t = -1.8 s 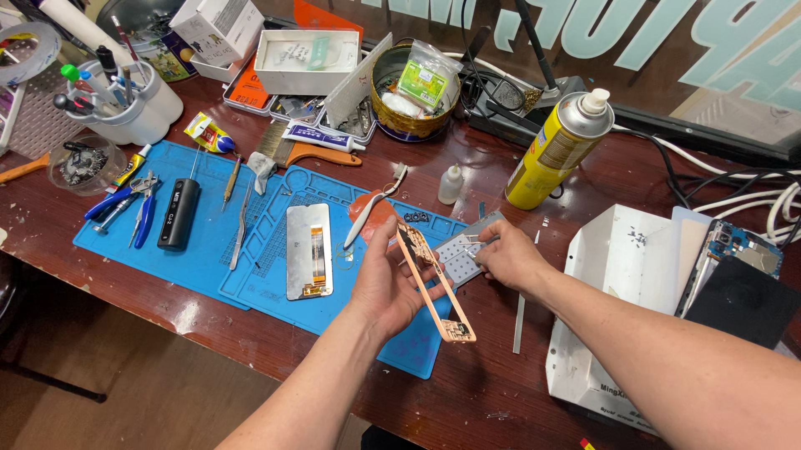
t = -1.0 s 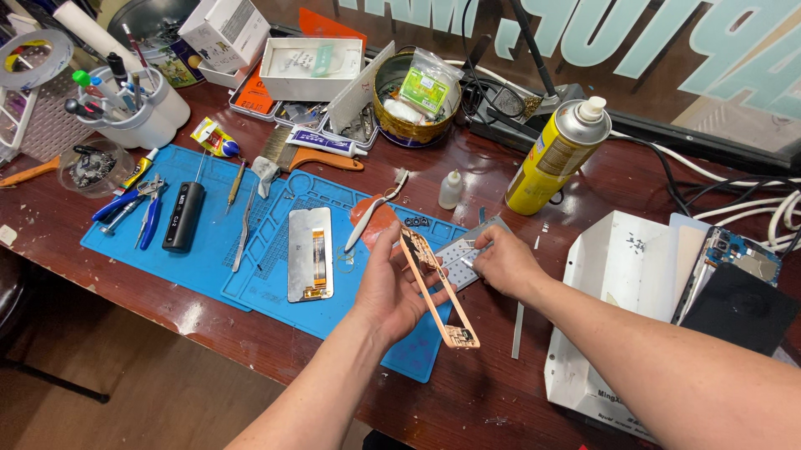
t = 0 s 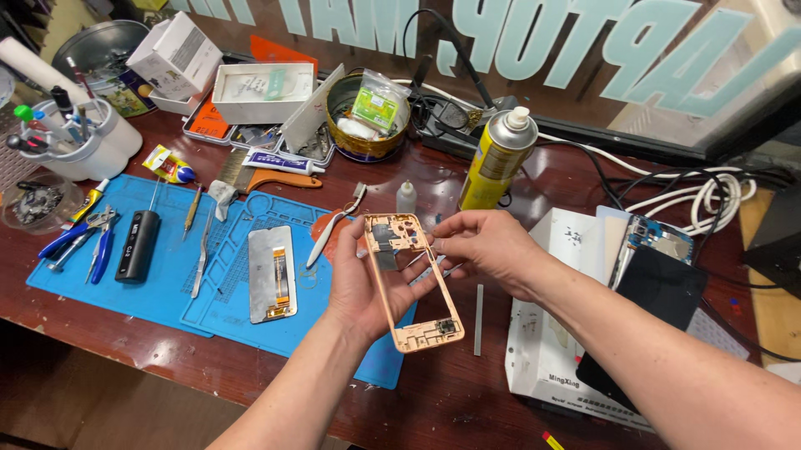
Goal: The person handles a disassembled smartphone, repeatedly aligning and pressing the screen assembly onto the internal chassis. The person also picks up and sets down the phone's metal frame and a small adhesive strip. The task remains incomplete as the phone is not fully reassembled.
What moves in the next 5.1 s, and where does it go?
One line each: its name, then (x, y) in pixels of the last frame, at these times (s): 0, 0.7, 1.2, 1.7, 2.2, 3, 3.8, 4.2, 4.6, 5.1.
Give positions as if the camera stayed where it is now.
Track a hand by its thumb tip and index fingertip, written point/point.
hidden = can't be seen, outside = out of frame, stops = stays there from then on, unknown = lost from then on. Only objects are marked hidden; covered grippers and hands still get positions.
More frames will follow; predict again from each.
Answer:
rose-gold phone frame: (413, 283) (449, 280) (444, 279) (400, 291) (405, 286) (413, 287) (467, 254) (446, 250) (456, 251) (473, 246)
flat metal pry strip: (478, 320) (478, 320) (478, 320) (478, 332) (452, 335) hidden (537, 188) (547, 187) (557, 187) (546, 199)
left hand: (362, 218)/(411, 224) (413, 207)/(468, 216) (405, 201)/(447, 223) (355, 228)/(383, 248) (355, 227)/(388, 240) (358, 230)/(392, 243) (393, 190)/(440, 204) (368, 187)/(430, 203) (377, 186)/(438, 201) (393, 177)/(451, 198)
right hand: (438, 247)/(436, 240) (483, 250)/(482, 245) (480, 245)/(474, 238) (470, 308)/(478, 304) (454, 311)/(467, 285) (446, 285)/(458, 281) (514, 183)/(510, 178) (533, 180)/(497, 167) (522, 178)/(488, 187) (515, 193)/(496, 182)

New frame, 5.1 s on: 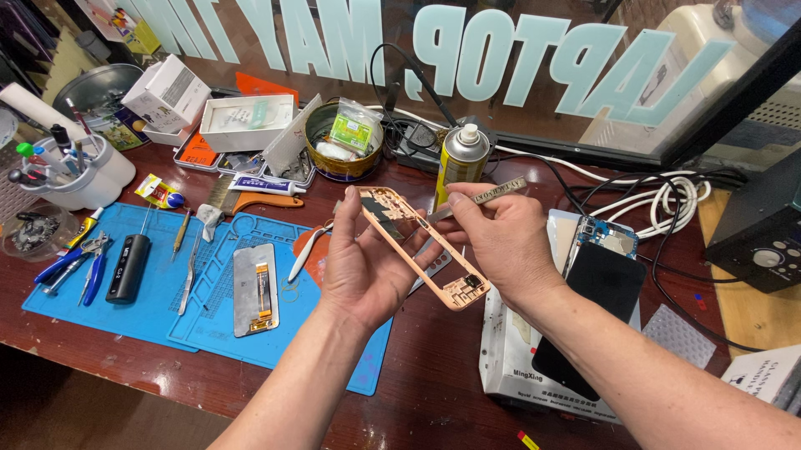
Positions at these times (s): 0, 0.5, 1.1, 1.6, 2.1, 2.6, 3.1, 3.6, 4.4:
rose-gold phone frame: (423, 247) (426, 248) (428, 248) (426, 250) (422, 249) (414, 250) (414, 247) (413, 249) (322, 272)
flat metal pry strip: (476, 200) (474, 201) (479, 198) (479, 197) (471, 197) (468, 197) (501, 167) (439, 213) (432, 221)
small thin flex cable strip: hidden hidden hidden hidden hidden hidden hidden (414, 219) (454, 207)
left hand: (346, 188)/(402, 206) (356, 184)/(410, 201) (365, 180)/(430, 197) (364, 184)/(425, 199) (360, 183)/(425, 198) (360, 181)/(419, 193) (350, 181)/(398, 198) (356, 185)/(406, 201) (283, 224)/(327, 240)
right hand: (454, 197)/(442, 190) (454, 196)/(443, 193) (458, 191)/(445, 194) (457, 193)/(446, 201) (448, 193)/(440, 200) (449, 191)/(438, 199) (472, 183)/(458, 176) (417, 227)/(421, 229) (440, 231)/(441, 235)

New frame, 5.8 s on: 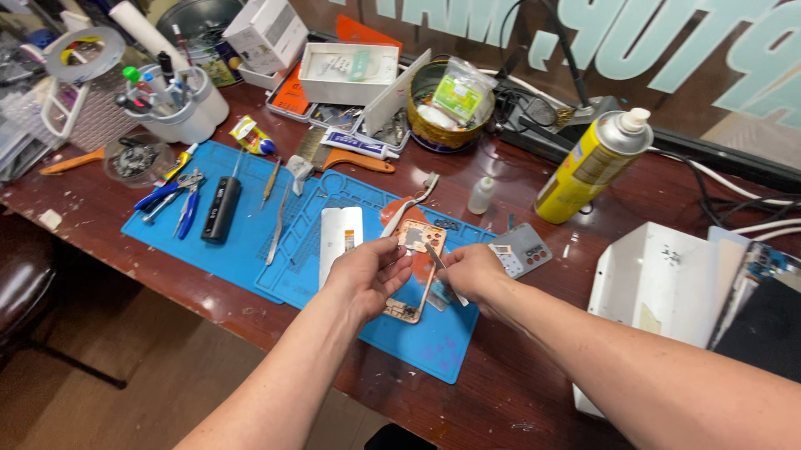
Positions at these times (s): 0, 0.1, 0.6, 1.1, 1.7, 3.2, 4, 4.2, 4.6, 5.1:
small thin flex cable strip: (414, 251) (397, 253) (440, 255) (722, 206) (748, 263) hidden hidden hidden hidden hidden
left hand: (393, 239)/(397, 246) (379, 241)/(383, 248) (434, 224)/(432, 227) (701, 204)/(687, 215) (750, 247)/(735, 249) (741, 271)/(725, 268) (741, 281)/(724, 270) (751, 280)/(726, 271) (738, 275)/(709, 268) (730, 288)/(706, 296)
right hand: (435, 277)/(436, 275) (425, 281)/(430, 278) (448, 237)/(444, 240) (732, 226)/(721, 215) outside (768, 279)/(784, 266) (785, 282)/outside (786, 282)/outside (780, 281)/(796, 261) outside

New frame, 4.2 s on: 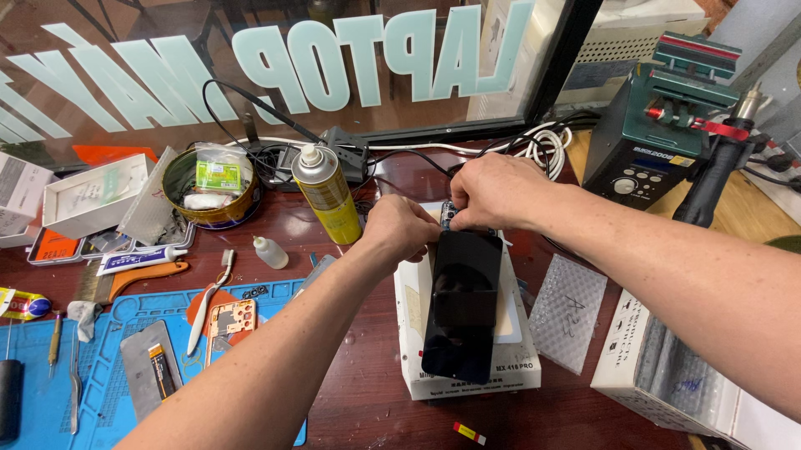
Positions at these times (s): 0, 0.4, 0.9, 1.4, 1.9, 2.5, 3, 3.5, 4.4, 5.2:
black phone screen panel: (462, 306) (462, 306) (462, 306) (460, 302) (477, 286) (471, 289) stops
left hand: (447, 236)/(435, 235) (444, 235)/(429, 238) (429, 252)/(425, 264) (442, 269)/(442, 277) (443, 241)/(430, 239) (432, 234)/(436, 229) (435, 230)/(434, 221) (428, 233)/(421, 211) (433, 233)/(417, 209) (436, 231)/(418, 210)
right hand: (456, 230)/(467, 211) (457, 229)/(466, 207) (506, 220)/(511, 238) (490, 275)/(494, 288) (508, 264)/(500, 267) (501, 265)/(493, 269) stops

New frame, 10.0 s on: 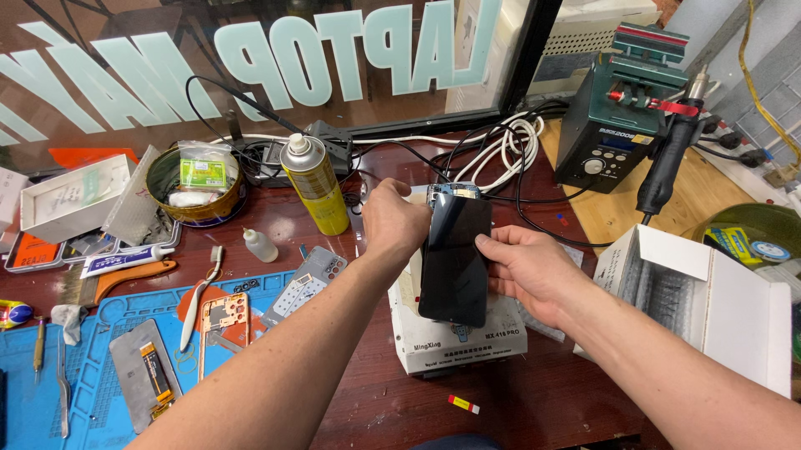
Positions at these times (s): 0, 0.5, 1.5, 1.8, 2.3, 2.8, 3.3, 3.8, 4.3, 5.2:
black phone screen panel: (456, 260) (455, 260) (456, 260) (460, 260) (470, 258) (430, 246) (426, 241) (425, 238) stops
left hand: (421, 212)/(404, 191) (419, 212)/(404, 192) (421, 210)/(403, 192) (419, 218)/(405, 199) (468, 260)/(461, 245) (417, 241)/(429, 244) (412, 240)/(425, 241) (411, 236)/(429, 232) (409, 240)/(420, 236) (408, 239)/(421, 240)
right hand: (481, 238)/(475, 240) (480, 237)/(475, 241) (481, 238)/(474, 241) (484, 238)/(482, 243) (507, 233)/(495, 251) (490, 215)/(483, 203) (487, 217)/(471, 211) stops

